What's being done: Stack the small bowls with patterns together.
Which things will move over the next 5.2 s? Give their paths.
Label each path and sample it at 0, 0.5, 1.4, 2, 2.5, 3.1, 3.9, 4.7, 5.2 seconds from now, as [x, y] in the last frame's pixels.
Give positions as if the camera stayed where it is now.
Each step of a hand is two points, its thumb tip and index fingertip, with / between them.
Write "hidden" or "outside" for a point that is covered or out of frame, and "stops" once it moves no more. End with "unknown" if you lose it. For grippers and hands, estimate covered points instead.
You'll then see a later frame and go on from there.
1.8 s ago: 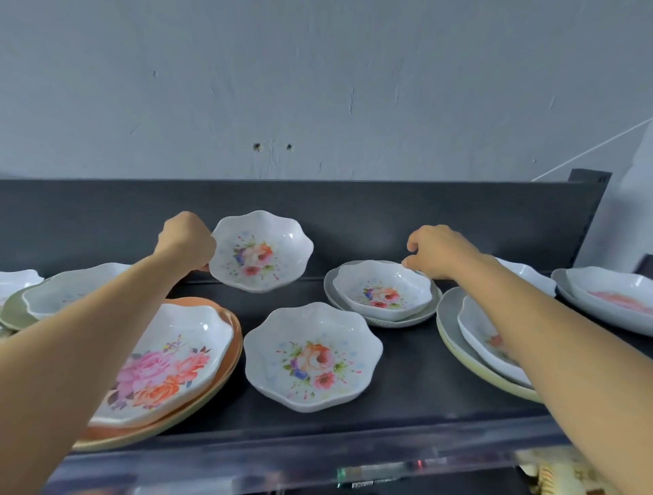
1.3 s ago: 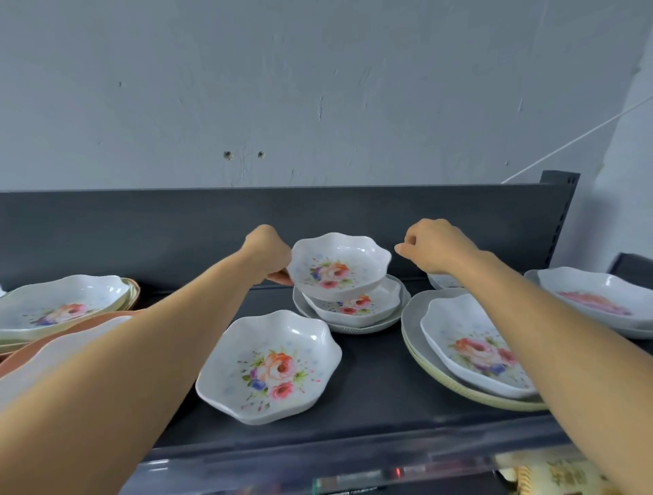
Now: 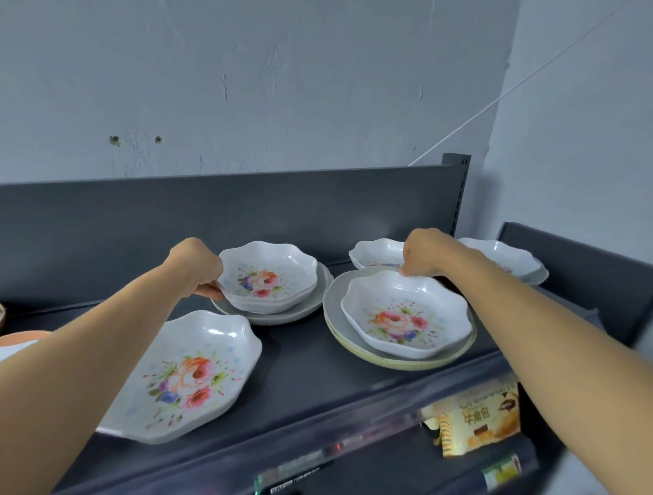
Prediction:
small white bowl with multicolor flowers: [266, 274] [327, 245] [402, 301] [389, 264] [367, 240] [329, 225] [365, 218] [407, 241] [391, 247]
small white bowl with multicolor flowers: [268, 305] [327, 283] [397, 339] [380, 304] [357, 279] [322, 262] [356, 250] [398, 267] hidden
small white bowl with multicolor flowers: [405, 314] [405, 314] [421, 353] [415, 311] [388, 285] [344, 266] [378, 252] [417, 265] hidden
small white bowl with pink flowers: [500, 257] [500, 257] [500, 257] [484, 260] [487, 257] [399, 248] [400, 258] hidden hidden
left hand: [207, 270]/[215, 277] [256, 256]/[266, 259] [351, 302]/[349, 307] [327, 274]/[333, 280] [309, 256]/[313, 258] [274, 244]/[278, 244] [315, 236]/[319, 233] [364, 249]/[363, 252] [278, 245]/[276, 250]
right hand: [409, 271]/[418, 270] [430, 271]/[433, 274] [481, 257]/[486, 262] [527, 259]/[529, 254] [539, 251]/[543, 247] [445, 237]/[447, 238] [446, 256]/[445, 253] [453, 222]/[457, 226] [347, 225]/[353, 228]

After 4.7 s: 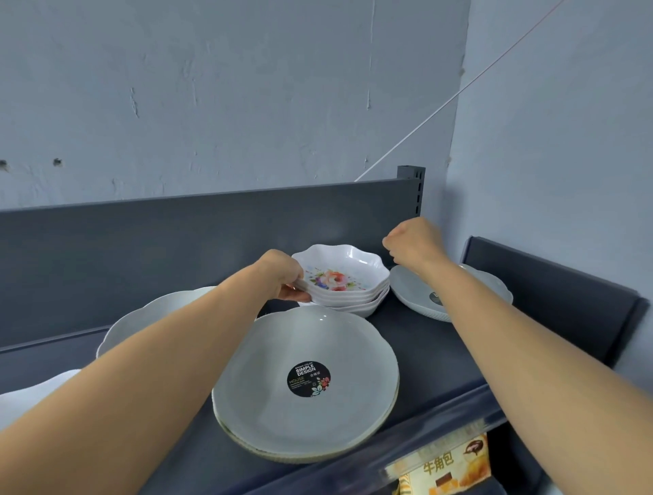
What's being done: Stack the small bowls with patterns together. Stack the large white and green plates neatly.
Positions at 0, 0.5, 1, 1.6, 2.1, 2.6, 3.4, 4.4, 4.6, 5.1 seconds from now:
small white bowl with multicolor flowers: [340, 270] [316, 280] [316, 280] [316, 280] [316, 280] hidden hidden hidden hidden hidden
small white bowl with multicolor flowers: [31, 398] [31, 398] [31, 398] [74, 434] [74, 400] [244, 260] [344, 264] hidden hidden hidden
small white bowl with pink flowers: hidden outside outside outside outside [57, 290] [262, 246] [344, 258] [342, 263] [332, 266]
left hand: [298, 278]/[299, 281] [175, 285]/[177, 289] outside outside outside outside [197, 253]/[196, 253] [299, 257]/[295, 255] [292, 255]/[285, 262] [234, 315]/[224, 319]
right hand: [397, 245]/[399, 250] [263, 255]/[276, 257] [84, 379]/[94, 371] [130, 369]/[107, 372] [147, 336]/[127, 347] [321, 251]/[314, 248] [393, 261]/[391, 259] [393, 218]/[396, 225] [380, 221]/[385, 228] [343, 259]/[351, 262]

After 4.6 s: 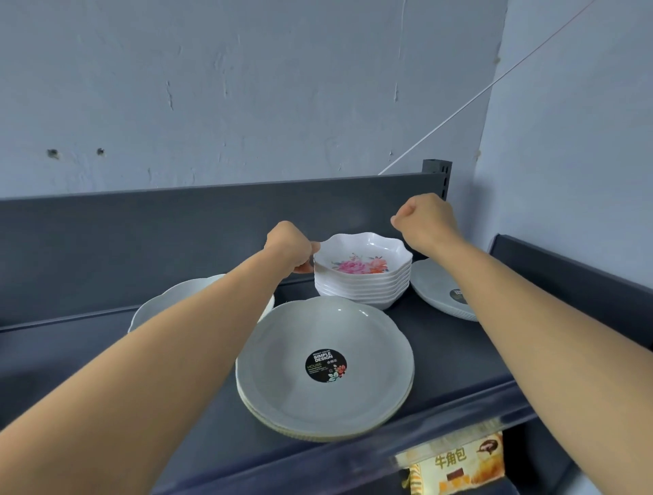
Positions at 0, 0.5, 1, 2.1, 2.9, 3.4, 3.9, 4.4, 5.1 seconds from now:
large grayish-white plate: [325, 364] [325, 364] [314, 367] [228, 282] [203, 314] [194, 327] stops
large grayish-white plate: [449, 291] [449, 291] [449, 291] [449, 291] [449, 291] [462, 297] [468, 289] [478, 232] [258, 270]
left hand: [314, 246]/[307, 252] [258, 301]/[248, 304] [254, 349]/[223, 356] [139, 284]/[139, 285] [130, 323]/[120, 333] [368, 287]/[362, 284] [433, 303]/[430, 293] [394, 306]/[405, 292] [55, 339]/[85, 327]
right hand: [403, 216]/[407, 223] [364, 252]/[372, 256] [390, 297]/[394, 307] [352, 262]/[357, 271] [462, 288]/[463, 285] [488, 296]/[497, 285] [520, 316]/[518, 308] [524, 264]/[528, 259] [261, 282]/[259, 283]

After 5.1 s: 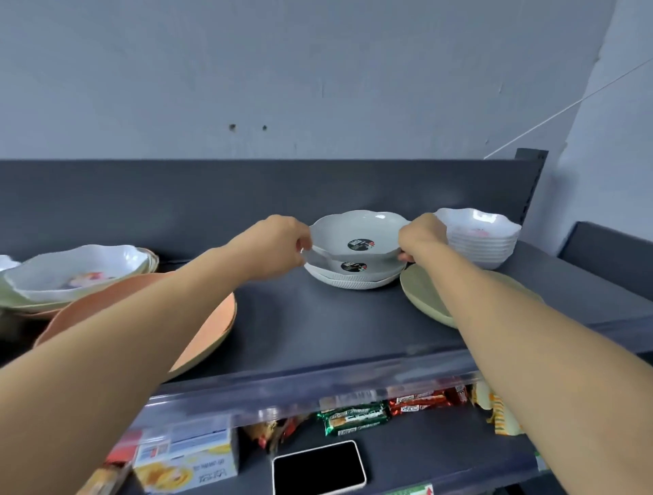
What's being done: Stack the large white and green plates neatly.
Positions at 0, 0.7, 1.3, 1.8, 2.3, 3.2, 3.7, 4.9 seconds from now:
small white bowl with multicolor flowers: [78, 272] [78, 272] [78, 272] [78, 272] [78, 272] [96, 271] [99, 260] [455, 190]
small white bowl with multicolor flowers: hidden outside outside outside outside outside outside [353, 205]
large grayish-white plate: [358, 238] [352, 256] stops
left hand: [299, 255]/[308, 251] [277, 265]/[285, 259] [73, 309]/[92, 303] outside outside outside outside [292, 195]/[298, 198]
right hand: [413, 235]/[407, 236] [348, 237]/[353, 244] [213, 285]/[235, 284] [142, 275]/[146, 276] [23, 279]/[45, 280] [133, 260]/[127, 262] [140, 241]/[131, 245] [507, 200]/[515, 193]

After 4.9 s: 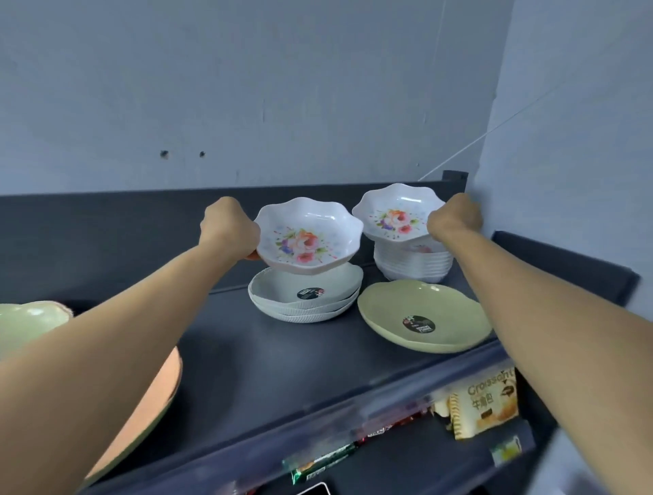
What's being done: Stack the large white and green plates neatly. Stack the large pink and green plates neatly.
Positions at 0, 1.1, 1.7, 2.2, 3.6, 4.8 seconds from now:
small white bowl with multicolor flowers: [399, 213] [421, 246] hidden hidden hidden hidden
small white bowl with multicolor flowers: [306, 236] [418, 215] [423, 228] [398, 231] hidden hidden
left hand: [238, 228]/[246, 231] [363, 213]/[372, 216] [377, 220]/[377, 224] [161, 237]/[169, 241] outside unknown
right hand: [444, 221]/[450, 214] [471, 203]/[483, 208] [447, 199]/[452, 208] [241, 197]/[245, 206] outside outside

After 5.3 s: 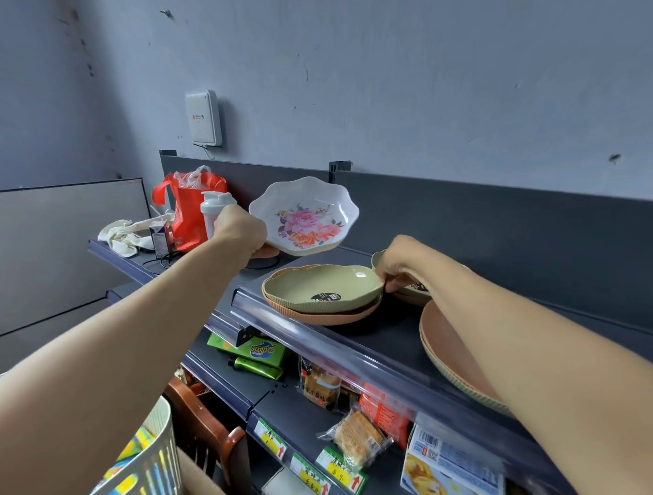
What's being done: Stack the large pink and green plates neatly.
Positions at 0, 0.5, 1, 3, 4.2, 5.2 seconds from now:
small white bowl with pink flowers: [303, 216] [332, 206] [394, 220] outside outside hidden
large green plate: outside outside outside outside outside [472, 242]
large green plate: [323, 288] [399, 242] [426, 274] hidden [425, 272] [425, 272]
left hand: [256, 237]/[260, 224] [285, 229]/[290, 217] [344, 229]/[355, 227] outside outside [389, 245]/[390, 250]
right hand: [385, 281]/[386, 278] [465, 244]/[461, 241] [497, 270]/[497, 269] unknown

